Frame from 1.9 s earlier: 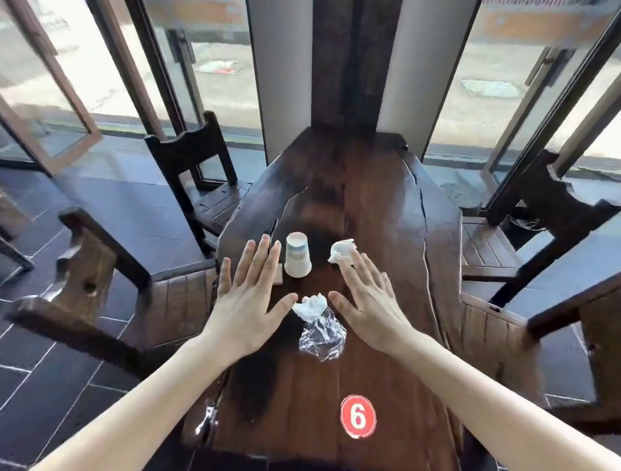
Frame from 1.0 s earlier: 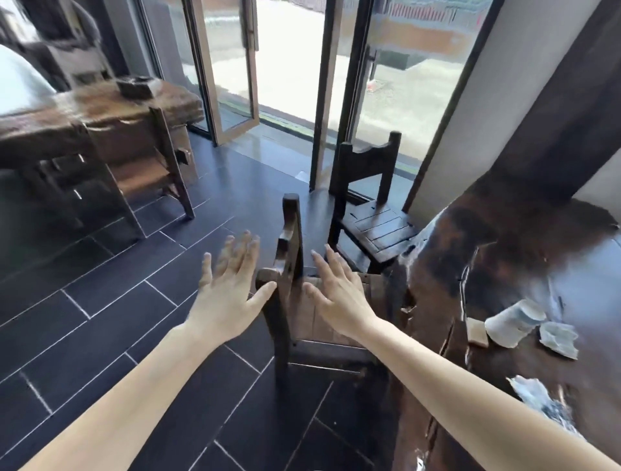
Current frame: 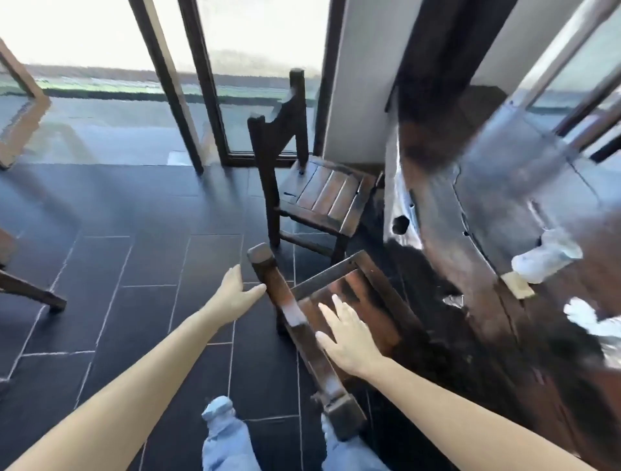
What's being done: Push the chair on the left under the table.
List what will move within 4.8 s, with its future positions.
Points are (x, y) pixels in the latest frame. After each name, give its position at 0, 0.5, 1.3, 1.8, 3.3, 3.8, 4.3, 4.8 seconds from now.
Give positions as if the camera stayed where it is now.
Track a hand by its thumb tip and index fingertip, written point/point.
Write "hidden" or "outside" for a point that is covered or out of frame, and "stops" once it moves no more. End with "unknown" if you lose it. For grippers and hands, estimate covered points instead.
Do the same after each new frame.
wooden chair with dark-edged reddish seat: (330, 325) (329, 321) (334, 316) (335, 313) (356, 280) (352, 273) (355, 273) (355, 269)
left hand: (265, 283)/(239, 262) (257, 274)/(254, 248) (267, 269)/(272, 246) (269, 264)/(276, 249) (319, 202)/(327, 195) (325, 192)/(333, 186) (328, 192)/(336, 188) (322, 179)/(337, 177)
right hand: (319, 328)/(323, 301) (322, 400)/(355, 380) (337, 396)/(353, 399) (340, 392)/(356, 397) (350, 305)/(359, 309) (339, 289)/(349, 293) (346, 291)/(357, 298) (336, 270)/(357, 283)

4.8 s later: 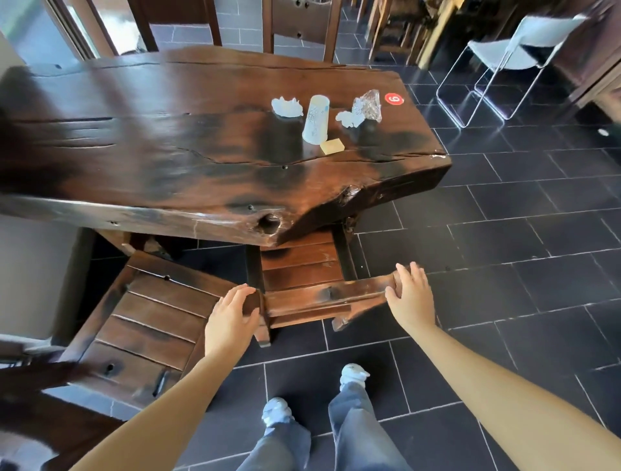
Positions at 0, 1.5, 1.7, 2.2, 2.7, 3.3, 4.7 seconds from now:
wooden chair with brown slatted seat: (126, 345) (126, 345) (128, 343) (124, 347) (132, 332) (143, 307) (150, 299)
left hand: (257, 306)/(252, 285) outside outside outside outside outside (20, 372)/(22, 340)
right hand: (386, 286)/(397, 265) outside/(9, 434) outside/(42, 436) outside/(65, 441) (112, 422)/(115, 403) (160, 351)/(163, 336) (200, 330)/(201, 294)

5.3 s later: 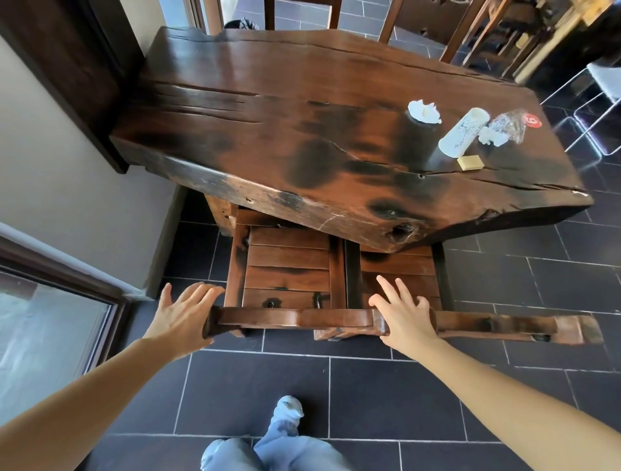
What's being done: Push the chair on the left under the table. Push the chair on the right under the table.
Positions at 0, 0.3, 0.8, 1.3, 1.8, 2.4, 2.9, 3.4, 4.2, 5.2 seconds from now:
wooden chair with dark-edged reddish seat: (417, 289) (417, 289) (417, 289) (417, 289) (417, 289) (417, 289) (411, 299) (410, 296) (427, 277) (427, 277)
wooden chair with brown slatted seat: (288, 286) (289, 290) (290, 289) (287, 275) (286, 275) (331, 278) (340, 286) (337, 288) (320, 271) (320, 271)
left hand: (209, 345)/(219, 292) (213, 337)/(217, 283) (211, 335)/(211, 283) (265, 330)/(273, 294) (240, 337)/(268, 304) (439, 309)/(420, 284) (411, 336)/(409, 302) (414, 334)/(415, 308) (498, 282)/(489, 243) outside
right hand: (379, 331)/(371, 300) (378, 334)/(373, 295) (371, 334)/(368, 304) (378, 329)/(364, 299) (378, 332)/(360, 306) (454, 345)/(455, 308) (481, 338)/(464, 306) (483, 331)/(460, 306) (502, 291)/(498, 264) outside

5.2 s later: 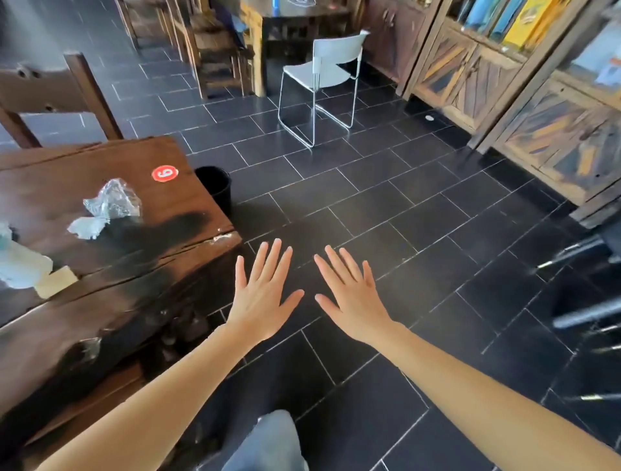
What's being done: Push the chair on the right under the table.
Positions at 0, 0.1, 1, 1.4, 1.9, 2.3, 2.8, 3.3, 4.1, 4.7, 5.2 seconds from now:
wooden chair with orange-brown seat: (49, 97) (49, 97) (49, 97) (49, 97) (49, 97) (49, 97) (49, 97) (49, 97) (53, 132) (49, 155) (45, 173)
left hand: (303, 283)/(289, 241) (305, 262)/(292, 222) (276, 79)/(264, 57) (239, 42)/(221, 24) (180, 7)/outside outside outside outside (84, 58)/(67, 70) (68, 70)/(55, 79) (40, 69)/(29, 79)
right hand: (314, 291)/(316, 253) (316, 266)/(320, 231) (274, 91)/(268, 70) (241, 47)/(232, 31) (180, 13)/(168, 2) outside outside outside outside outside outside

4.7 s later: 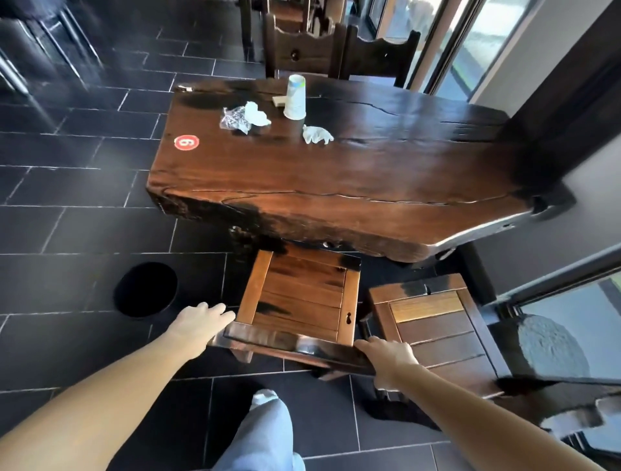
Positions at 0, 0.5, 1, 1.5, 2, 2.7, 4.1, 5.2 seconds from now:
wooden chair with orange-brown seat: (299, 311) (312, 305) (319, 303) (313, 307) stops
wooden chair with one yellow slat: (446, 350) (446, 350) (446, 350) (446, 350) (446, 350) (455, 351) (435, 296) (429, 301)
left hand: (199, 335)/(230, 311) (242, 335)/(265, 315) (305, 346)/(288, 315) (527, 368)/(501, 313) outside/(559, 416) (538, 453)/(530, 418) (464, 327)/(465, 299) (474, 326)/(464, 303)
right hand: (379, 375)/(356, 345) (408, 342)/(386, 322) (421, 341)/(414, 303) (512, 349)/(508, 309) outside outside (594, 320)/(575, 306) (525, 327)/(506, 307)

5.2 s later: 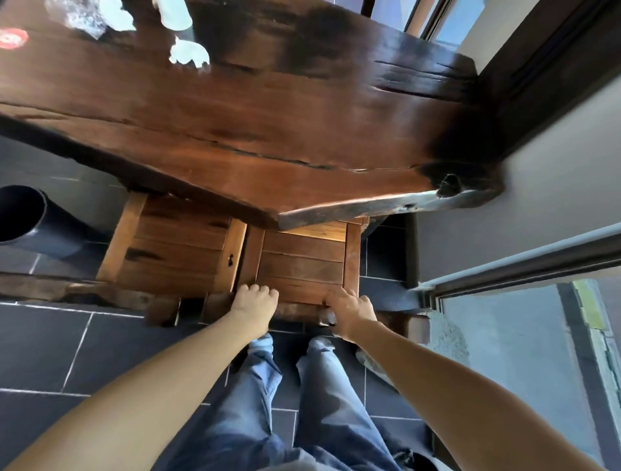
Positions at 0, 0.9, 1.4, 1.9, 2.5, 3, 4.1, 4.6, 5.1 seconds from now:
left hand: (264, 316)/(269, 288) (283, 346)/(271, 309) (277, 308)/(265, 281) (161, 331)/(158, 282) (162, 312)/(154, 282) (148, 304)/(157, 280) outside outside outside
right hand: (334, 328)/(327, 301) (350, 326)/(334, 304) (324, 292)/(329, 276) (184, 344)/(187, 297) (167, 325)/(171, 294) (149, 296)/(180, 285) outside outside (32, 306)/(45, 264)

